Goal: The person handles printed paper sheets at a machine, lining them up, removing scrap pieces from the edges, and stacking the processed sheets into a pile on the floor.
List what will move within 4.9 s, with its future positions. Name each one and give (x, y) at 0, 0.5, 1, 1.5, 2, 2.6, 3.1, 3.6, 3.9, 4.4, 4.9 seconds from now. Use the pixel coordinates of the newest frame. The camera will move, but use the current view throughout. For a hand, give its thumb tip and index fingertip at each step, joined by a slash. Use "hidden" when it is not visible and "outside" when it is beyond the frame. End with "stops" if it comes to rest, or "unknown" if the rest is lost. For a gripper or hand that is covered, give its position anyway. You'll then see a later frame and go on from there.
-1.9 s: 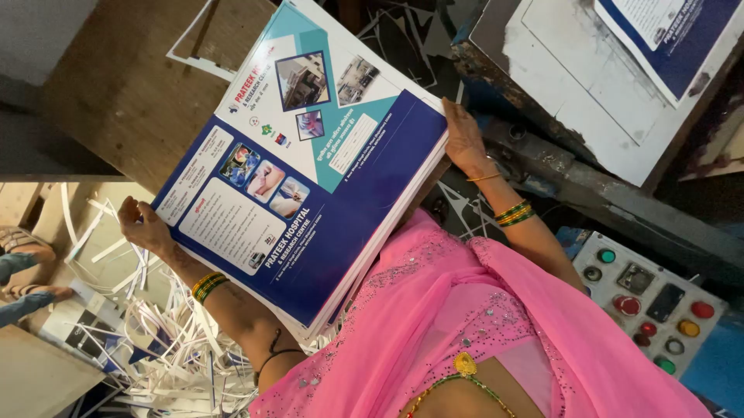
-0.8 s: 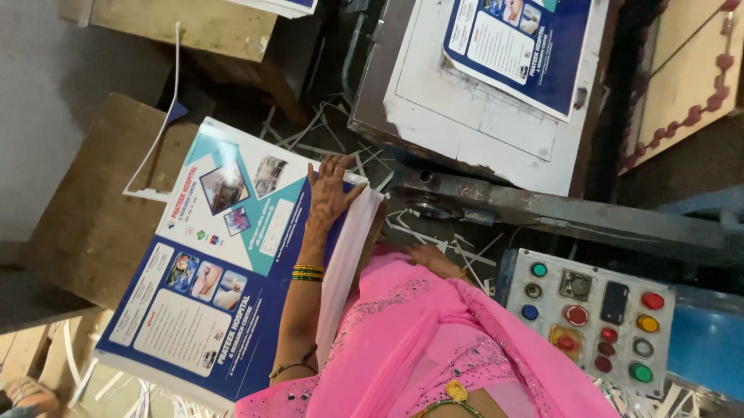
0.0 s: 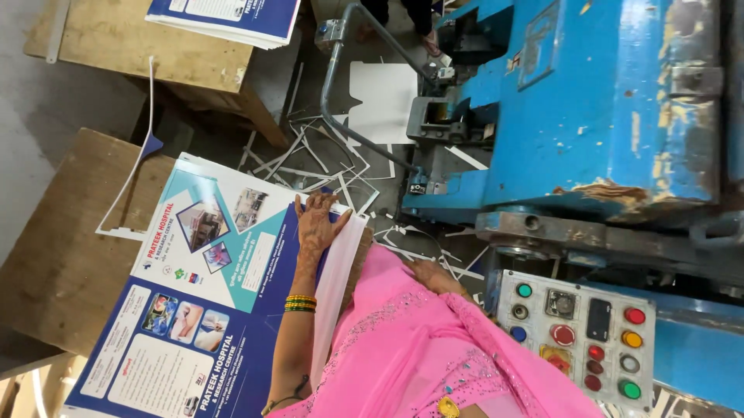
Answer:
blue and white printed sheet: (518, 79) (518, 79) (518, 79) (484, 26) (264, 180) (216, 270) (199, 275) (186, 301) stops
left hand: (350, 214)/(337, 197) (373, 168)/(371, 149) (473, 56)/(454, 65) (403, 70)/(398, 72) (99, 205)/(98, 206) (70, 352)/(60, 354) (81, 345)/(71, 339) (71, 365)/(56, 373) (210, 278)/(208, 272) (377, 252)/(379, 243) (398, 235)/(401, 227)
right hand: (407, 271)/(403, 262) (395, 267)/(386, 247) (411, 267)/(408, 246) (409, 270)/(406, 250) (407, 190)/(393, 189) (363, 203)/(359, 183) (366, 202)/(354, 176) (361, 232)/(361, 206) (386, 284)/(382, 273) (392, 274)/(390, 268) (373, 258)/(369, 253)

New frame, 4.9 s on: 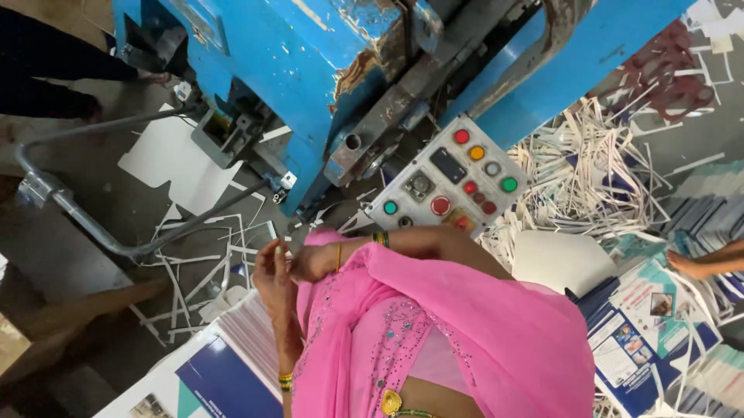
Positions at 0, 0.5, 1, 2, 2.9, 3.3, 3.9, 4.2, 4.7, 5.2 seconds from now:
blue and white printed sheet: hidden hidden (150, 106) (126, 269) (176, 411) outside outside stops
left hand: (281, 251)/(278, 243) (249, 258)/(246, 243) (103, 175)/(94, 171) (34, 359)/(6, 354) outside outside (184, 401)/(167, 408) (221, 329)/(188, 338) (226, 317)/(201, 321) (212, 204)/(203, 170)
right hand: (297, 278)/(292, 278) (291, 296)/(284, 297) (298, 290)/(285, 287) (285, 247)/(274, 268) (242, 228)/(209, 220) (250, 239)/(217, 233) (309, 272)/(283, 262) (326, 275)/(314, 269) (307, 274)/(297, 271) (289, 284)/(269, 283)

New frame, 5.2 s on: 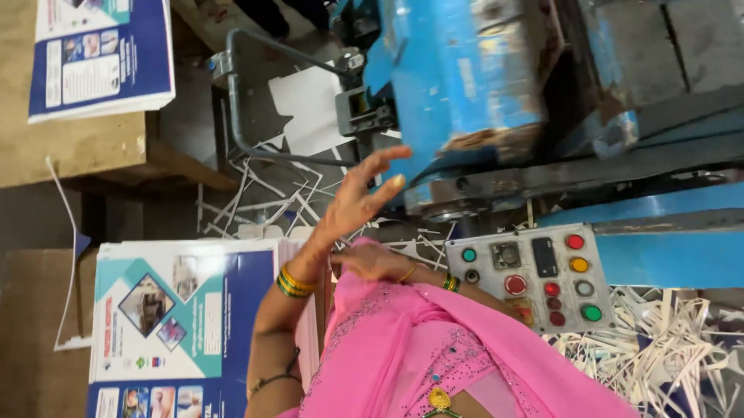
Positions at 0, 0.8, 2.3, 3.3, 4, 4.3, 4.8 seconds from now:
blue and white printed sheet: hidden (358, 35) (214, 240) (226, 295) (237, 312) (201, 341) (175, 367)
left hand: (399, 181)/(405, 150) (301, 80)/(295, 87) (54, 310)/(43, 305) outside outside outside (178, 237)/(160, 227)
right hand: (353, 271)/(339, 258) (371, 273)/(360, 259) (365, 176)/(359, 179) (340, 184)/(332, 172) (336, 208)/(315, 187) (323, 221)/(298, 198) (365, 272)/(348, 252)

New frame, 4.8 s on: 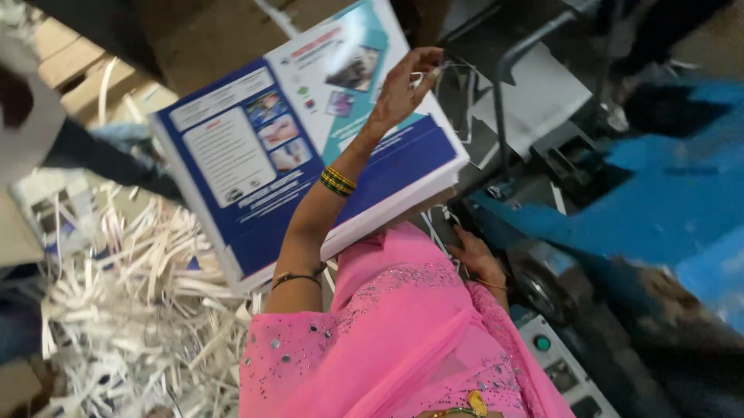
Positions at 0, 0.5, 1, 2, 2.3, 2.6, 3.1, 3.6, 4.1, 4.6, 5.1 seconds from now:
blue and white printed sheet: outside outside outside (343, 164) (350, 162) (344, 162) (508, 183) stops
left hand: (435, 74)/(435, 51) (665, 92)/(647, 92) (620, 64)/(609, 53) (153, 141)/(145, 140) (165, 139)/(155, 132) (171, 136)/(171, 134) (156, 144)/(137, 145) (443, 133)/(445, 113) (467, 154)/(460, 146) (479, 155)/(475, 149) (507, 143)/(509, 140)
right hand: (449, 247)/(456, 221) (470, 259)/(483, 237) (480, 261)/(493, 245) (475, 186)/(476, 183) (491, 189)/(508, 163) (482, 188)/(495, 160) (451, 223)/(476, 204) (440, 252)/(443, 238) (454, 258)/(459, 248) (447, 259)/(455, 249) (459, 245)/(455, 241)

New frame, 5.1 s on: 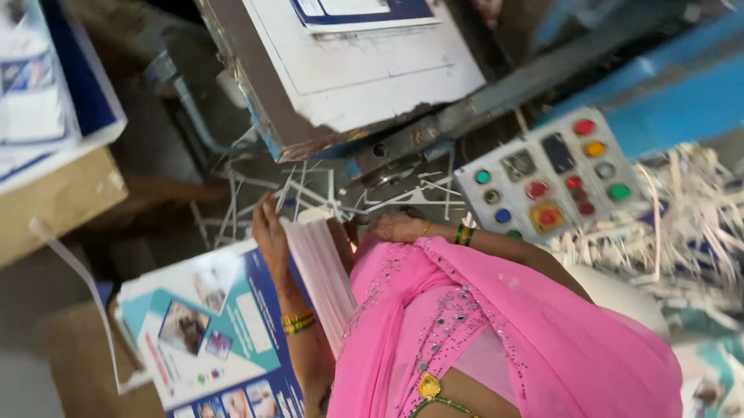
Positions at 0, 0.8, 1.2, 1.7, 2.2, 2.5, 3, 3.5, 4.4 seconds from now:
blue and white printed sheet: (360, 12) outside (249, 60) outside (212, 396) outside outside outside outside
left hand: (268, 202)/(270, 192) (244, 58)/(241, 61) (189, 135)/(192, 133) outside outside outside outside (156, 410)/(149, 410) (292, 89)/(292, 71)
right hand: (377, 235)/(375, 235) (385, 224)/(375, 207) (372, 164)/(362, 164) (315, 208)/(311, 210) (316, 223)/(300, 211) (309, 200)/(275, 190) (303, 219)/(269, 204) (379, 259)/(373, 251) (357, 259)/(340, 245)

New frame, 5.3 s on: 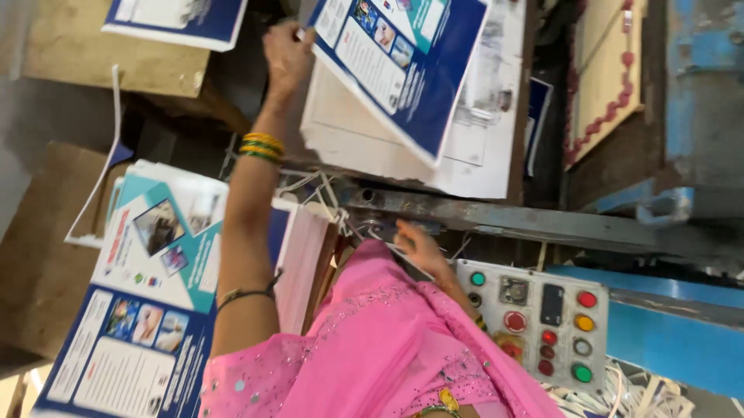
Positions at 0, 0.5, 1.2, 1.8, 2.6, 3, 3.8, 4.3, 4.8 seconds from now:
blue and white printed sheet: (401, 52) (161, 267) (203, 271) (204, 285) (166, 299) stops
left hand: (312, 33)/(305, 33) outside (22, 390)/(24, 383) (23, 394)/(36, 387) (223, 240)/(230, 238) (309, 198)/(300, 186) (314, 192)/(303, 187) (316, 192)/(310, 188) (317, 192)/(311, 189)
right hand: (399, 239)/(398, 223) (345, 206)/(341, 205) (351, 189)/(331, 163) (339, 196)/(318, 170) (310, 257)/(281, 252) (312, 275)/(279, 260) (304, 263)/(275, 251) (309, 262)/(284, 253) (312, 263)/(282, 252)

